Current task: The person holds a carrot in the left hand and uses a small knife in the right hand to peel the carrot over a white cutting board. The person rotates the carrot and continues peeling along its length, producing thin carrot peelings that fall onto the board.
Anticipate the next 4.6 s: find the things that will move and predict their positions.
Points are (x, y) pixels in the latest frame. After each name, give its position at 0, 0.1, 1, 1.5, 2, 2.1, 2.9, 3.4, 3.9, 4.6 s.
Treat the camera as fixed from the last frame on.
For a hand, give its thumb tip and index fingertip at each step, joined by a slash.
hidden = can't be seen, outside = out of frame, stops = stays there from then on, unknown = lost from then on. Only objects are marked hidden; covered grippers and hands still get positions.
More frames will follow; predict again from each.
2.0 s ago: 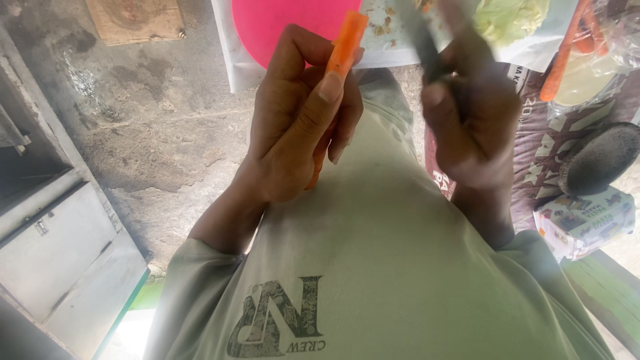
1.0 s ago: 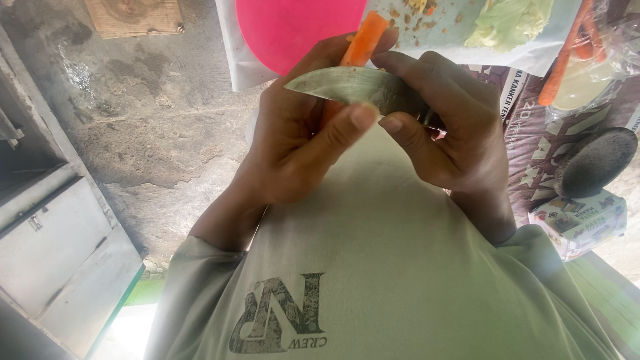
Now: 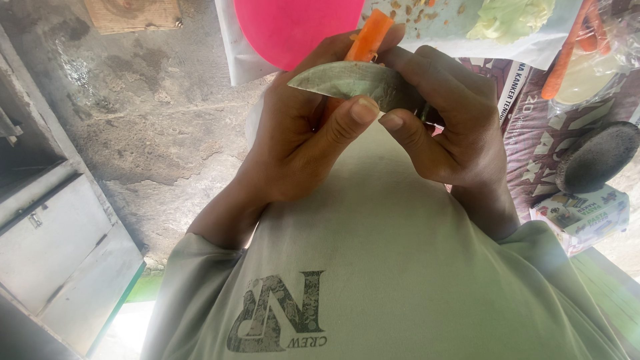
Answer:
long thin carrot: (342, 88) (342, 87) (339, 84) (332, 88) (326, 83) (322, 87) (322, 84) (331, 38) (310, 44) (305, 58)
small steel knife: (372, 85) (372, 83) (370, 76) (366, 72) (362, 66) (364, 63) (457, 17) (372, 56) (352, 47) (346, 42)
left hand: (370, 104)/(378, 48) (369, 102)/(378, 49) (363, 96)/(368, 83) (359, 92)/(358, 111) (351, 84)/(352, 97) (352, 79)/(355, 94) (319, 55)/(354, 43) (335, 41)/outside (314, 60)/outside (318, 57)/(323, 83)
right hand: (375, 110)/(385, 51) (376, 109)/(386, 49) (373, 102)/(396, 42) (372, 99)/(390, 46) (368, 97)/(401, 30) (369, 94)/(408, 29) (449, 49)/outside (388, 93)/(387, 14) (379, 81)/(372, 19) (372, 76)/(372, 17)

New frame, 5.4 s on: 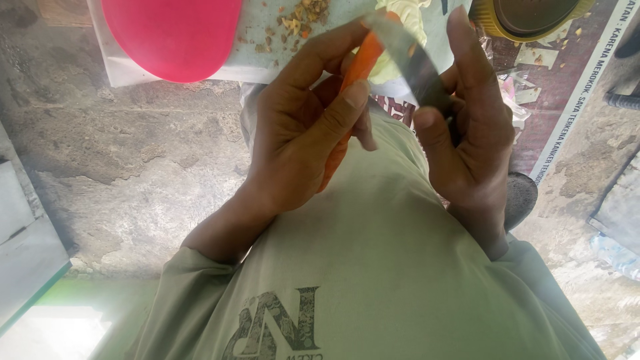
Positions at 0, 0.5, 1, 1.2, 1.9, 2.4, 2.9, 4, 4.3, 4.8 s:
long thin carrot: (346, 98) (356, 97) (356, 88) (353, 92) (351, 94) (348, 86) (341, 86) (335, 94) (330, 98) (331, 92)
small steel knife: (418, 70) (388, 101) (385, 88) (383, 90) (382, 85) (391, 77) (385, 86) (388, 87) (389, 84) (398, 70)
left hand: (355, 92)/(365, 29) (356, 92)/(361, 66) (364, 95)/(357, 66) (364, 95)/(351, 86) (357, 89)/(345, 99) (362, 89)/(350, 81) (363, 90)/(347, 80) (363, 95)/(333, 87) (364, 95)/(330, 89) (355, 86)/(337, 68)
right hand: (420, 107)/(466, 35) (399, 126)/(407, 68) (393, 113)/(412, 57) (392, 114)/(413, 60) (391, 107)/(417, 62) (394, 104)/(418, 58) (389, 107)/(411, 62) (393, 112)/(414, 64) (394, 109)/(416, 64) (402, 109)/(433, 49)

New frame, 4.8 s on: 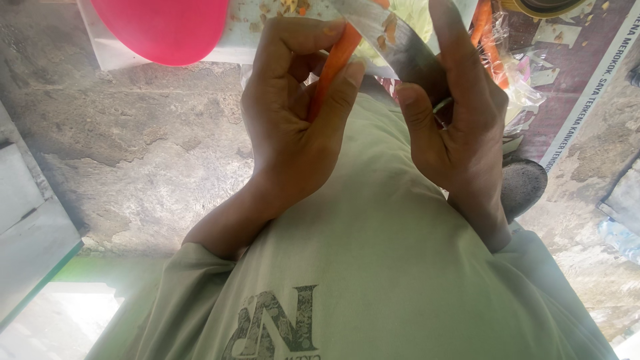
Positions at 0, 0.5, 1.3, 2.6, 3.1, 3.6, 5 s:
long thin carrot: (329, 76) (345, 81) (360, 70) (346, 81) (345, 84) (337, 85) (338, 93)
small steel knife: (404, 50) (437, 26) (400, 69) (386, 71) (390, 62) (389, 60) (380, 81)
left hand: (356, 69)/(336, 48) (362, 78)/(350, 63) (359, 69)/(360, 60) (367, 80)/(360, 65) (377, 75)/(352, 91) (372, 78)/(343, 89) (360, 94)/(366, 75)
right hand: (407, 95)/(444, 25) (429, 56)/outside (415, 105)/(416, 55) (394, 98)/(413, 48) (397, 89)/(425, 43) (394, 90)/(425, 40) (388, 110)/(394, 58)

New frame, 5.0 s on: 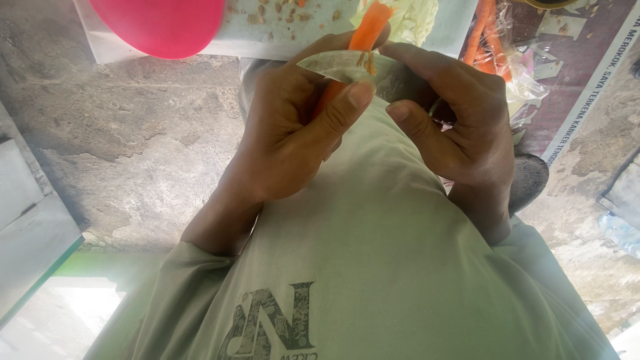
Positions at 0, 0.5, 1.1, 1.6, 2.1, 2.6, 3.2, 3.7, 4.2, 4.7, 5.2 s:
long thin carrot: (336, 88) (332, 93) (330, 92) (328, 97) (322, 112) (319, 124) (322, 95) (313, 88) (322, 85) (328, 85) (331, 100)
small steel knife: (380, 76) (391, 64) (399, 60) (381, 82) (379, 89) (393, 66) outside outside outside (393, 61) (385, 78)
left hand: (359, 89)/(365, 69) (380, 83)/(337, 129) (371, 73)/(365, 112) (366, 101)/(377, 71) (363, 100)/(359, 119) (370, 80)/(344, 147) (333, 47)/outside (330, 36)/outside (340, 36)/(340, 34) (342, 39)/(354, 29) (354, 97)/(356, 54)
right hand: (388, 106)/(394, 52) (395, 89)/(414, 44) (403, 85)/(418, 30) (391, 109)/(411, 30) (388, 117)/(414, 29) (395, 97)/(425, 25) (440, 57)/outside (445, 38)/outside (444, 37)/outside (407, 98)/(431, 14) (402, 114)/(405, 41)

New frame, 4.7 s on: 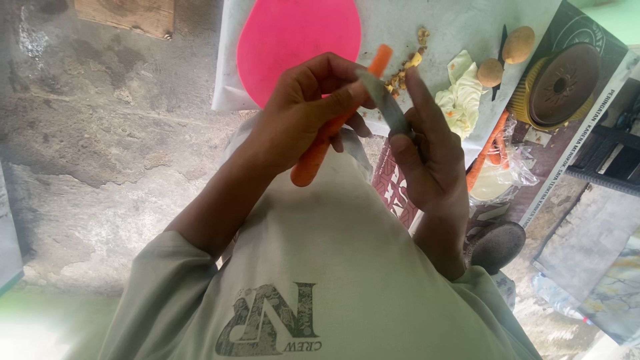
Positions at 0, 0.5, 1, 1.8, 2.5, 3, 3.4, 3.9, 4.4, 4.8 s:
long thin carrot: (340, 116) (344, 124) (338, 115) (332, 132) (360, 79) (373, 78) (376, 78) (365, 73) (380, 80) (404, 89)
small steel knife: (389, 108) (383, 118) (380, 107) (431, 55) (408, 76) (412, 71) (418, 63) (464, 39) (412, 93) (436, 107)
left hand: (356, 85)/(365, 81) (362, 123)/(366, 96) (365, 104)/(355, 107) (343, 108)/(361, 99) (361, 84)/(380, 55) (367, 95)/(380, 58) (367, 100)/(379, 52) (354, 92)/(368, 59) (365, 86)/(383, 74) (393, 95)/(406, 86)
right hand: (397, 135)/(418, 81) (392, 146)/(400, 95) (390, 130)/(399, 82) (427, 103)/(440, 68) (413, 106)/(430, 50) (418, 106)/(437, 44) (422, 95)/(446, 39) (457, 78)/(489, 26) (416, 125)/(449, 66) (443, 136)/(482, 81)

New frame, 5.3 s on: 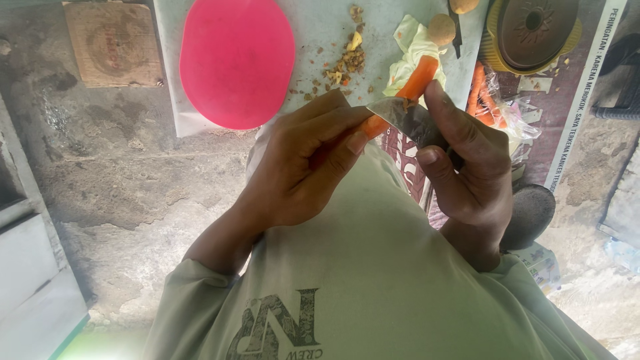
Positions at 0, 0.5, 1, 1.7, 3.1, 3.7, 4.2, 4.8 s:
long thin carrot: (378, 123) (374, 121) (362, 126) (361, 124) (368, 119) (370, 115) (372, 114) (359, 103)
small steel knife: (414, 122) (406, 105) (437, 88) (392, 115) (397, 107) (397, 103) (428, 55) (396, 90)
left hand: (363, 135)/(377, 117) (361, 135)/(377, 111) (343, 128)/(373, 104) (353, 133)/(365, 111) (350, 134)/(364, 99) (357, 123)/(367, 94) (352, 124)/(376, 85) (346, 109)/(364, 75)
right hand: (425, 147)/(439, 90) (418, 130)/(430, 90) (437, 118)/(473, 65) (408, 143)/(417, 90) (408, 130)/(415, 85) (410, 125)/(418, 77) (429, 99)/(445, 54) (408, 117)/(418, 59)

